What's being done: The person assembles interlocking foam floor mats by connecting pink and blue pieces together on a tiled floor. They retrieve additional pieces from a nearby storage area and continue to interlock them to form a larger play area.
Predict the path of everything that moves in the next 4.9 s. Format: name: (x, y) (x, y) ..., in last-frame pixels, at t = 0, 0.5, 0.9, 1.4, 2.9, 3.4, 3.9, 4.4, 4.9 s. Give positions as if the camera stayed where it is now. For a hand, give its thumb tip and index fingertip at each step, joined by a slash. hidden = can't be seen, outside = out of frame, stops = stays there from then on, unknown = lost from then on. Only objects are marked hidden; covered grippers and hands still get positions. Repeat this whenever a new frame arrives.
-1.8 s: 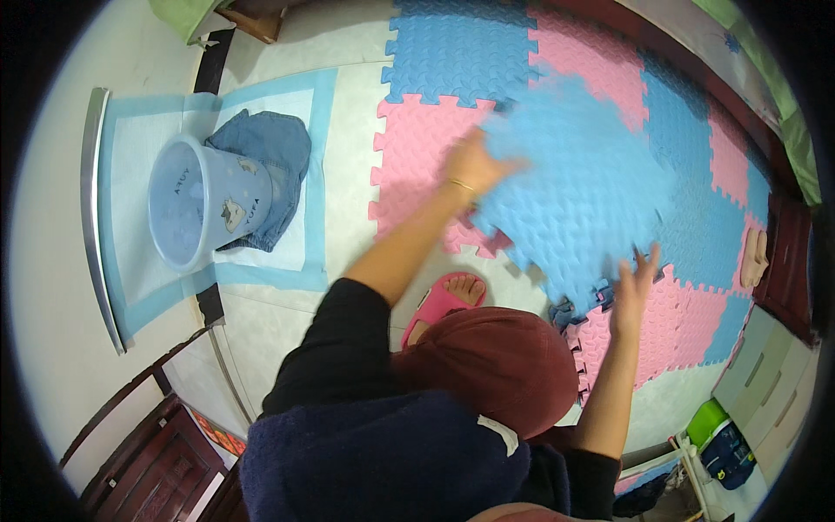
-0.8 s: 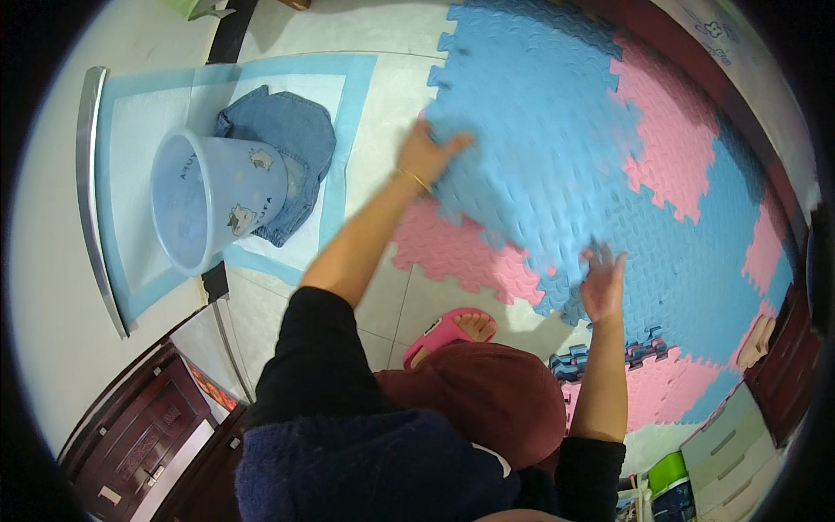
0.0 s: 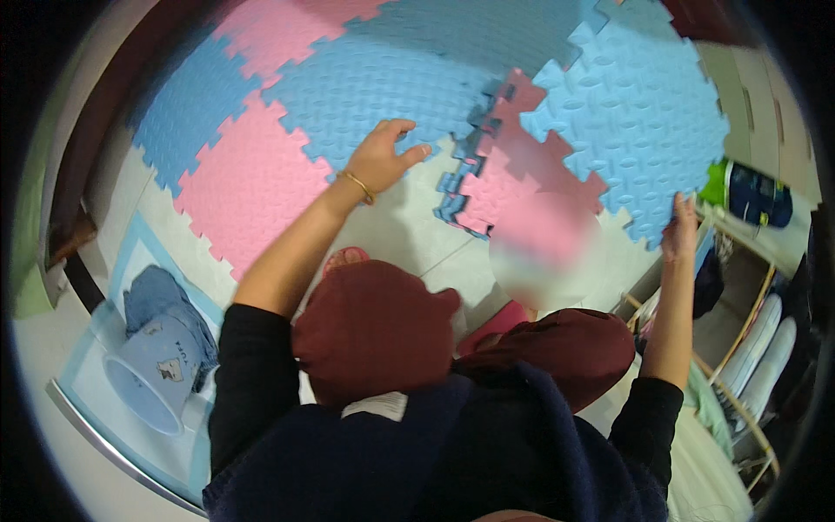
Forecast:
blue foam mat tile: (633, 117) (540, 164) (563, 192) (424, 152) (460, 214) (456, 214) (471, 208) (460, 211) (462, 216)
stack of pink and blue foam tiles: (515, 170) (521, 175) (520, 191) (414, 158) (335, 139) stops
pink foam mat tile: (528, 172) (496, 126) (494, 137) (425, 154) (328, 128) stops
left hand: (424, 153)/(408, 126) (476, 147)/(449, 151) (504, 190)/(460, 170) (259, 189)/(261, 183) (402, 273)/(372, 252) (423, 241)/(386, 223) (443, 234)/(414, 203) (450, 225)/(445, 175) (414, 214)/(393, 177)
right hand: (670, 192)/(667, 180) (581, 215)/(575, 205) (588, 243)/(566, 232) (502, 179)/(484, 146) (491, 203)/(491, 173) (494, 200)/(487, 171) (465, 180)/(466, 139) (470, 217)/(460, 187) (496, 241)/(487, 207)

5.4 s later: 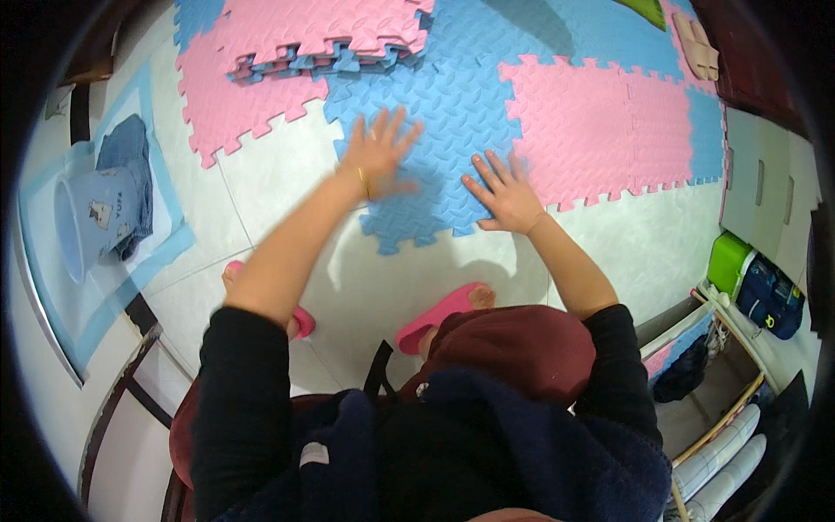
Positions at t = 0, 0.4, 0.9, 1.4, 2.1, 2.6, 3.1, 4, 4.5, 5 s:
pink foam mat tile: (326, 23) (326, 23) (326, 23) (330, 15) (279, 197) (291, 204) (291, 200) (288, 201) (288, 204) (285, 195)
left hand: (411, 189)/(417, 127) (426, 171)/(425, 118) (272, 42)/(231, 39) (270, 40)/(216, 41) (238, 259)/(227, 257) (269, 251)/(238, 259) (264, 215)/(227, 207) (180, 184)/(174, 186) (79, 197)/(76, 198) (245, 202)/(239, 158)
right hand: (484, 221)/(464, 177) (454, 159)/(453, 111) (443, 94)/(451, 57) (400, 24)/outside (339, 230)/(323, 185) (348, 221)/(339, 192) (365, 221)/(337, 190) (336, 171)/(314, 120) (340, 176)/(317, 125) (341, 220)/(364, 171)

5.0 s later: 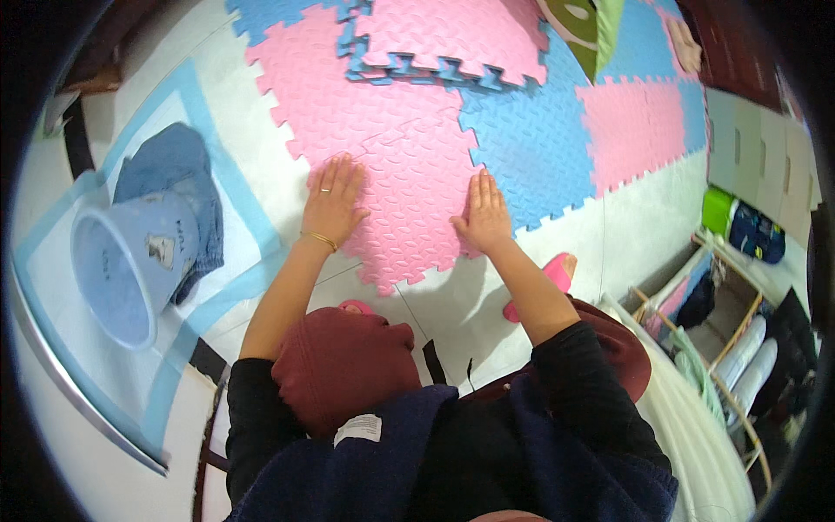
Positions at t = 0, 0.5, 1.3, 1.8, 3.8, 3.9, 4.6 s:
pink foam mat tile: (407, 198) (405, 194) (428, 214) stops
left hand: (360, 209)/(353, 164) (363, 196)/(344, 166) (367, 196)/(349, 170) outside/(616, 517) (620, 342)/(628, 330) (618, 344)/(627, 331) (621, 353)/(615, 348)
right hand: (454, 217)/(476, 172) (450, 233)/(475, 199) (495, 236)/(485, 213) (486, 280)/(485, 249) (497, 275)/(502, 251) stops

